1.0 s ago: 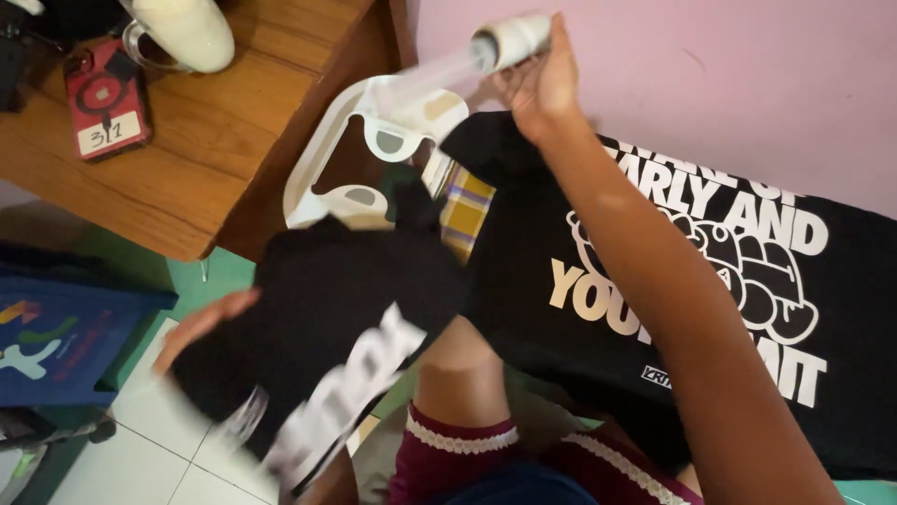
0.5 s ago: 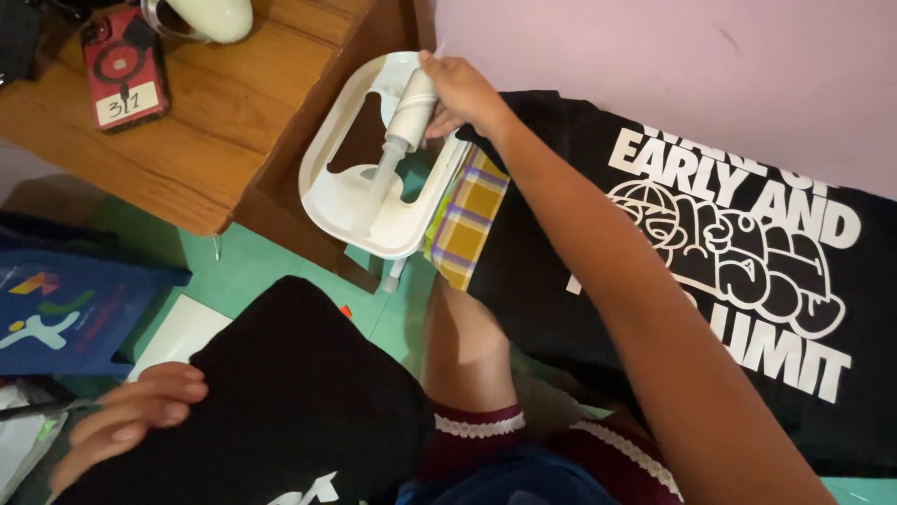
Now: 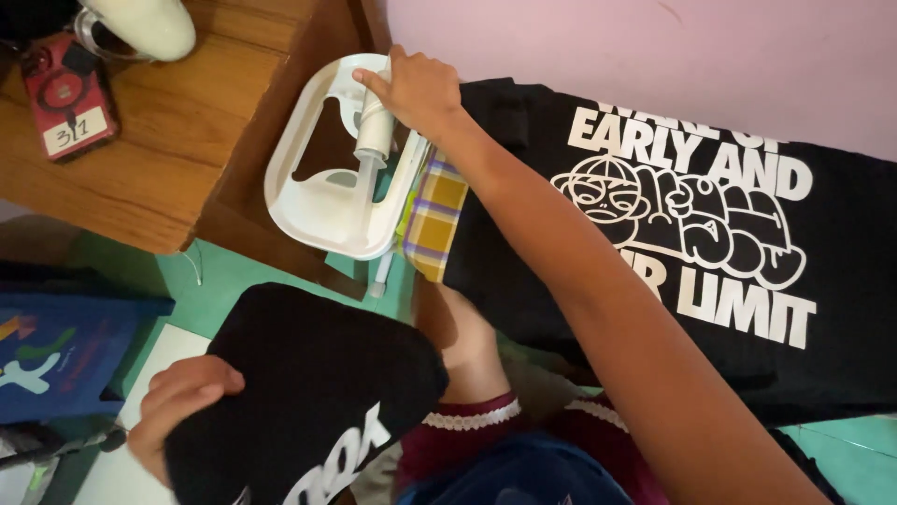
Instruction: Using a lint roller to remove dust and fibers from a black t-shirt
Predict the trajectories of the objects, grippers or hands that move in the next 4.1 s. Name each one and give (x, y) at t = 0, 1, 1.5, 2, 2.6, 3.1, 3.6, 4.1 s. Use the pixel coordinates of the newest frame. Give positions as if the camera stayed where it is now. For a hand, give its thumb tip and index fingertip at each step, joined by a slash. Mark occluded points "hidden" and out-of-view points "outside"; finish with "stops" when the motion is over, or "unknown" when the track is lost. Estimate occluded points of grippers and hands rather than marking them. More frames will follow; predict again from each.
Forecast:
small black cloth with white print: (306, 400) (394, 389) (509, 446) (540, 447) (535, 416) (537, 439) (613, 454) (572, 386)
left hand: (201, 445)/(224, 387) (319, 322)/(345, 323) (446, 497)/(462, 405) (523, 416)/(511, 433) (552, 417)/(533, 409) (481, 396)/(466, 385) (516, 412)/(505, 393) (587, 407)/(527, 411)
right hand: (357, 71)/(398, 60) (527, 432)/(432, 281) (613, 359)/(618, 331) (602, 391)/(639, 358) (523, 453)/(565, 404) (636, 405)/(632, 417) (728, 387)/(759, 354) (582, 476)/(644, 351)

